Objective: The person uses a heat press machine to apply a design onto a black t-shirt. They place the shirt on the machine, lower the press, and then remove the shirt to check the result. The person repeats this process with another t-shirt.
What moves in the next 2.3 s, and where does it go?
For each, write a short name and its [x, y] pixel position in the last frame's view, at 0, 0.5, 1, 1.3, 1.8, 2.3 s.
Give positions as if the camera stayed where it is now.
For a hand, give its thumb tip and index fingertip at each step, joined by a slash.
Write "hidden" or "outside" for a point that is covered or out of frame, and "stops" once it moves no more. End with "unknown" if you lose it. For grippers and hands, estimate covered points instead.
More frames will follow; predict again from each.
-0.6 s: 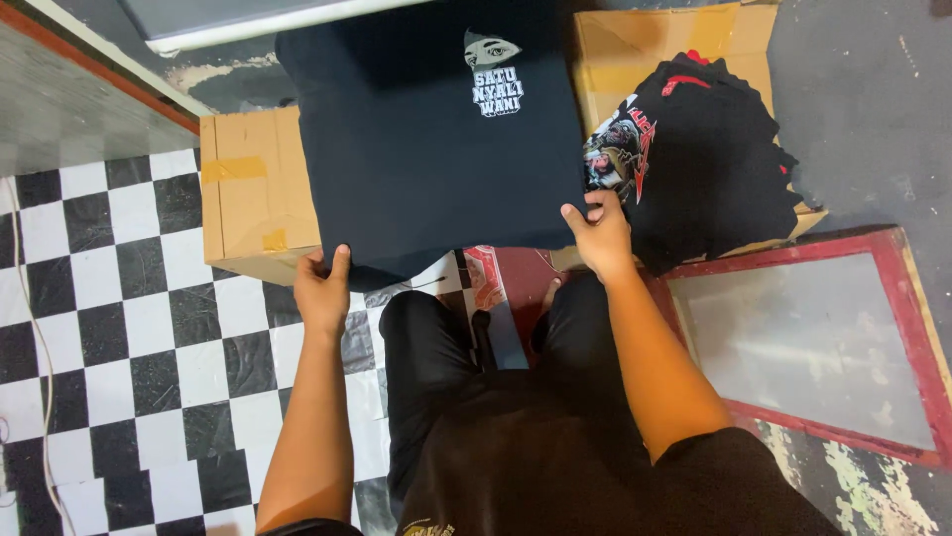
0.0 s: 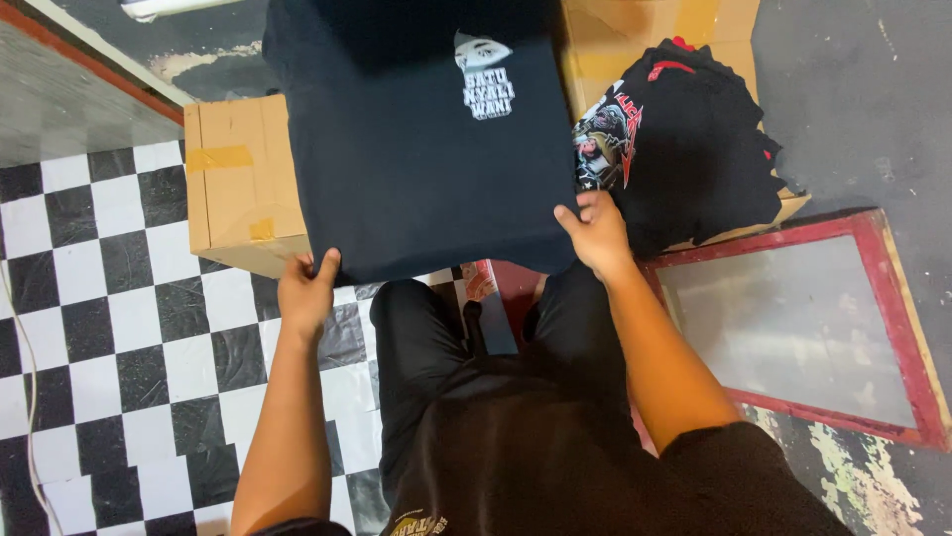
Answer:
black t-shirt with white "SATU NYALI WANI" print: [424, 128] [434, 163] [435, 164] [436, 167] [441, 201] [448, 198]
left hand: [335, 251]/[324, 265] [335, 290]/[316, 292] [325, 283]/[327, 278] [317, 276]/[318, 274] [328, 311]/[323, 318] [318, 287]/[319, 263]
right hand: [557, 211]/[579, 199] [571, 251]/[585, 242] [594, 244]/[600, 254] [597, 231]/[612, 232] [599, 264]/[601, 257] [608, 228]/[596, 215]

